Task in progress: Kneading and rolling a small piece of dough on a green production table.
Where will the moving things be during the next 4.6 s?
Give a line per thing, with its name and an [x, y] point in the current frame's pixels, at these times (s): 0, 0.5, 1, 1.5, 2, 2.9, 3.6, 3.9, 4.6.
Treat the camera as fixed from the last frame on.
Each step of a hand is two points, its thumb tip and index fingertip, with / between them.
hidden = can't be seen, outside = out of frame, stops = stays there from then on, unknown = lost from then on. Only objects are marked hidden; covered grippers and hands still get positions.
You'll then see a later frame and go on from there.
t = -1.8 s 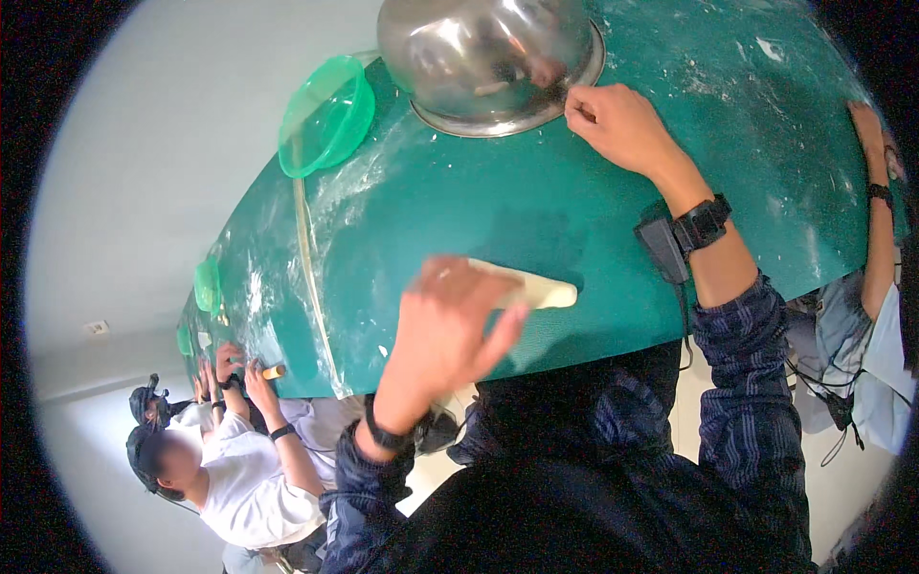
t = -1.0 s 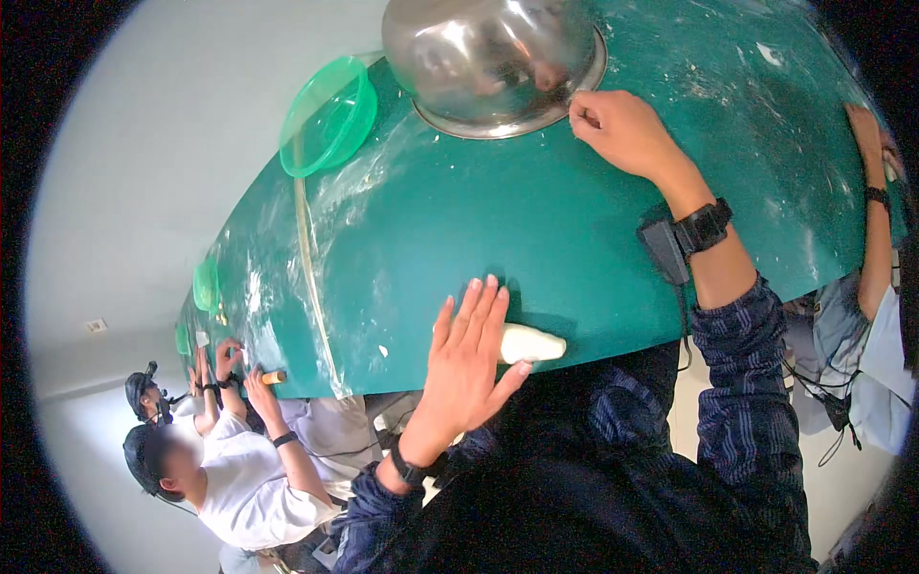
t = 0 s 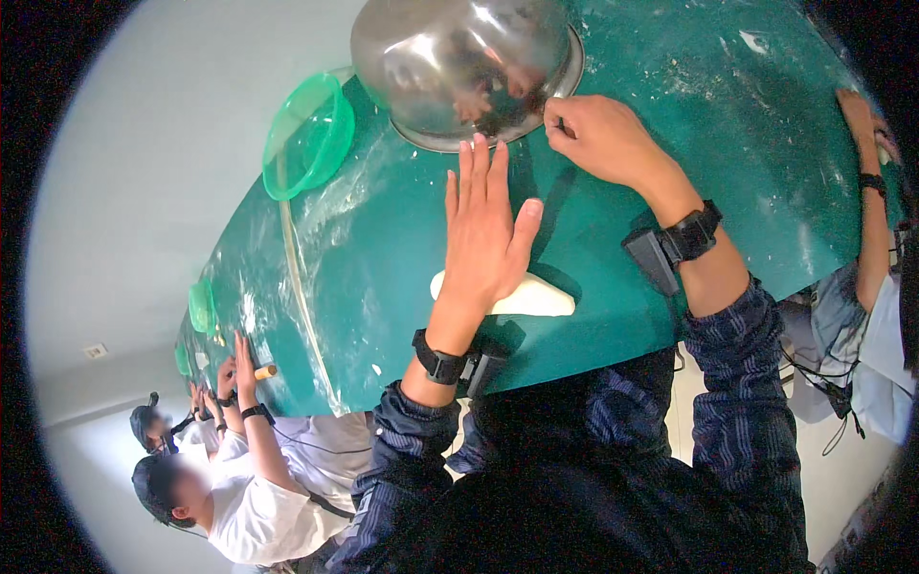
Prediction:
pale dough log: [505, 293] [503, 333] [504, 348] [517, 283] [517, 311] [525, 279] [526, 324] [522, 343] [537, 255]
left hand: [538, 205]/[496, 146] [531, 343]/[483, 266] [557, 379]/[503, 303] [569, 217]/[516, 148] [588, 323]/[538, 233] [625, 243]/[582, 169] [594, 359]/[605, 298] [593, 401]/[594, 340] [622, 199]/[582, 134]
right hand: [555, 134]/[564, 131] [553, 135]/[562, 130] [557, 135]/[564, 127] [554, 135]/[564, 128] [551, 137]/[562, 132] [560, 131]/[571, 127] [577, 109]/[587, 104] stops

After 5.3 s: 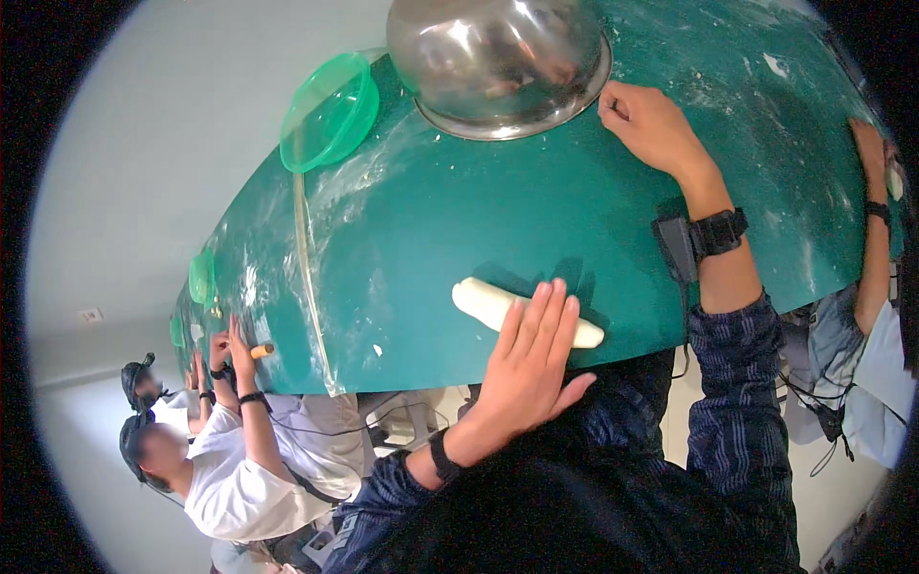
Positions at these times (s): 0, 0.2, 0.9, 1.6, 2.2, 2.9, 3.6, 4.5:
pale dough log: [526, 314] [520, 322] [537, 246] [523, 315] [530, 244] [522, 301] [524, 250] [519, 319]
left hand: [589, 377]/[566, 299] [576, 392]/[556, 315] [607, 222]/[556, 144] [577, 392]/[535, 304] [567, 218]/[532, 132] [555, 379]/[505, 279] [523, 230]/[495, 154] [513, 399]/[489, 314]

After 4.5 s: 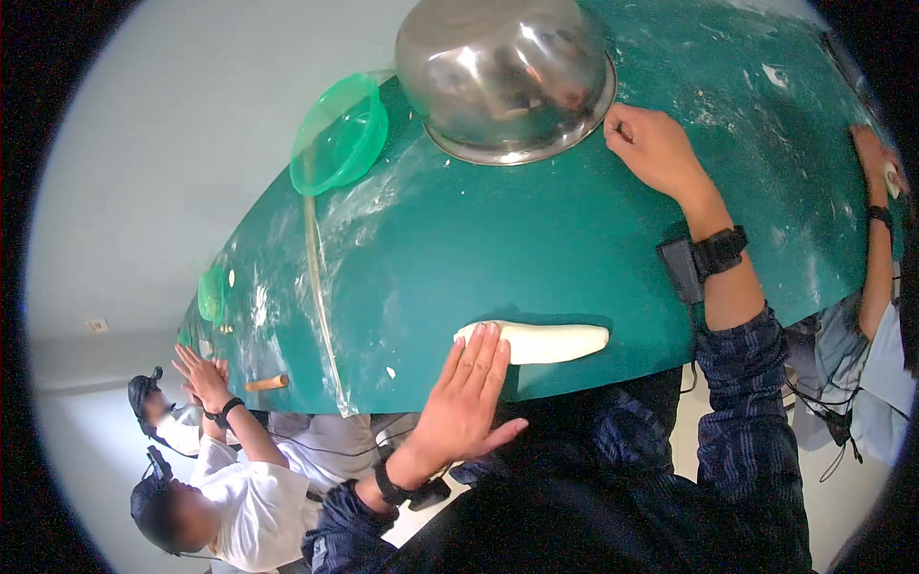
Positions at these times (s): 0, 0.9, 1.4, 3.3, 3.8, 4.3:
pale dough log: [531, 343] [539, 306] [545, 340] [578, 267] [572, 328] [580, 289]
left hand: [527, 420]/[502, 339] [544, 341]/[509, 264] [554, 411]/[527, 331] [656, 243]/[605, 162] [637, 413]/[612, 324] [676, 315]/[635, 223]
right hand: [610, 134]/[616, 132] [608, 133]/[617, 130] [610, 133]/[618, 134] [611, 126]/[614, 124] [609, 119]/[614, 121] [639, 108]/[626, 117]

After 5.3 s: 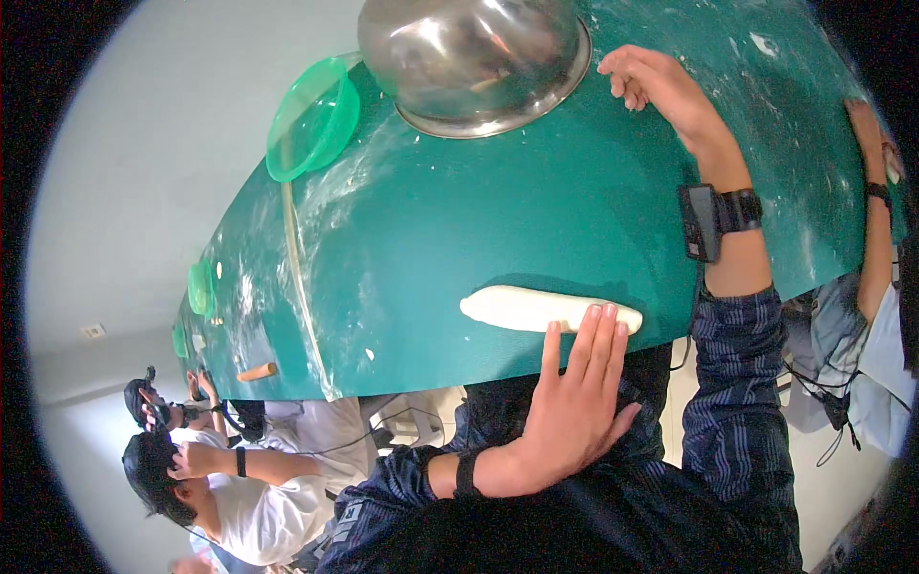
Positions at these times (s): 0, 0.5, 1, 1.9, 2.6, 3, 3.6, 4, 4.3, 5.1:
pale dough log: [550, 310] [556, 228] [549, 270] [547, 231] [540, 308] [543, 271] [546, 259] [545, 317] [555, 272] [547, 303]
left hand: [634, 406]/[619, 323] [664, 219]/[640, 140] [656, 318]/[599, 233] [619, 209]/[575, 120] [596, 384]/[545, 289] [585, 288]/[564, 198] [577, 271]/[519, 189] [561, 398]/[528, 305] [577, 279]/[552, 191] [560, 363]/[509, 275]
right hand: [613, 64]/[599, 75] [610, 66]/[596, 74] [606, 70]/[597, 82] [596, 76]/[592, 89] [593, 82]/[593, 92] [588, 86]/[589, 95] stops

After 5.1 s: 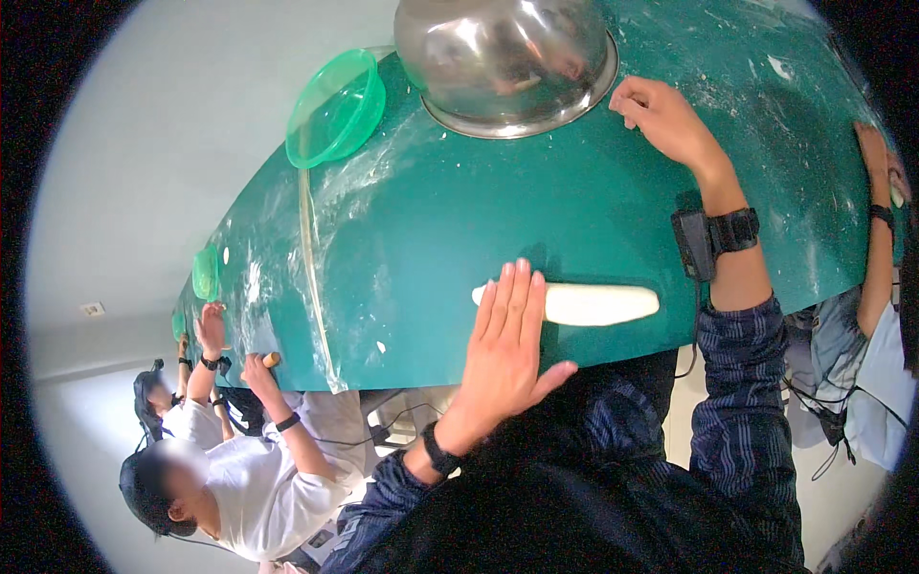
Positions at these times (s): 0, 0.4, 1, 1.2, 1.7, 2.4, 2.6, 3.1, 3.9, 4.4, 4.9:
pale dough log: [566, 304] [567, 307] [585, 256] [585, 287] [588, 298] [604, 269] [597, 298] [615, 282] [614, 275] [616, 276] [621, 227]
left hand: [575, 364]/[531, 274] [575, 370]/[542, 274] [609, 269]/[569, 183] [612, 339]/[575, 240] [635, 368]/[588, 267] [666, 330]/[635, 214] [651, 396]/[630, 283] [693, 345]/[659, 235] [680, 358]/[678, 267] [693, 352]/[684, 253] [703, 273]/[717, 221]
right hand: [610, 100]/[617, 108] [612, 103]/[617, 109] [613, 104]/[617, 110] [613, 103]/[617, 110] [610, 104]/[614, 109] [629, 86]/[630, 93] [626, 88]/[627, 95] [661, 79]/[655, 85] [669, 72]/[654, 78] [696, 65]/[673, 67] [754, 60]/[716, 46]

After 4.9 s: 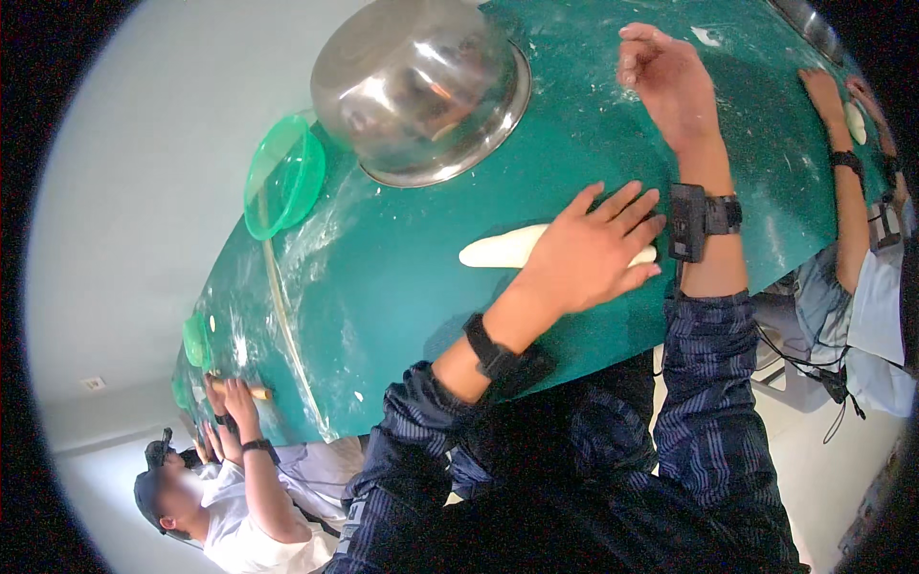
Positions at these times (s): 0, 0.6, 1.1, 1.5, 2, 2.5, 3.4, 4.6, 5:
pale dough log: [557, 247] [539, 317] [467, 323] [456, 324] [423, 327] [424, 325] [421, 309] [412, 307] [412, 307]
left hand: [649, 274]/[656, 218] [563, 346]/[578, 302] [460, 351]/[454, 312] [428, 358]/[414, 323] [383, 344]/[370, 312] [407, 337]/[400, 317] [412, 294]/[375, 256] [184, 358]/[213, 293] [185, 407]/[207, 247]
right hand: [664, 38]/[621, 36] [632, 43]/[596, 50] [623, 46]/[590, 54] [608, 55]/[584, 62] [601, 58]/[579, 68] [606, 66]/[586, 75] [597, 72]/[581, 82] [595, 73]/[581, 87] [593, 77]/[587, 90]

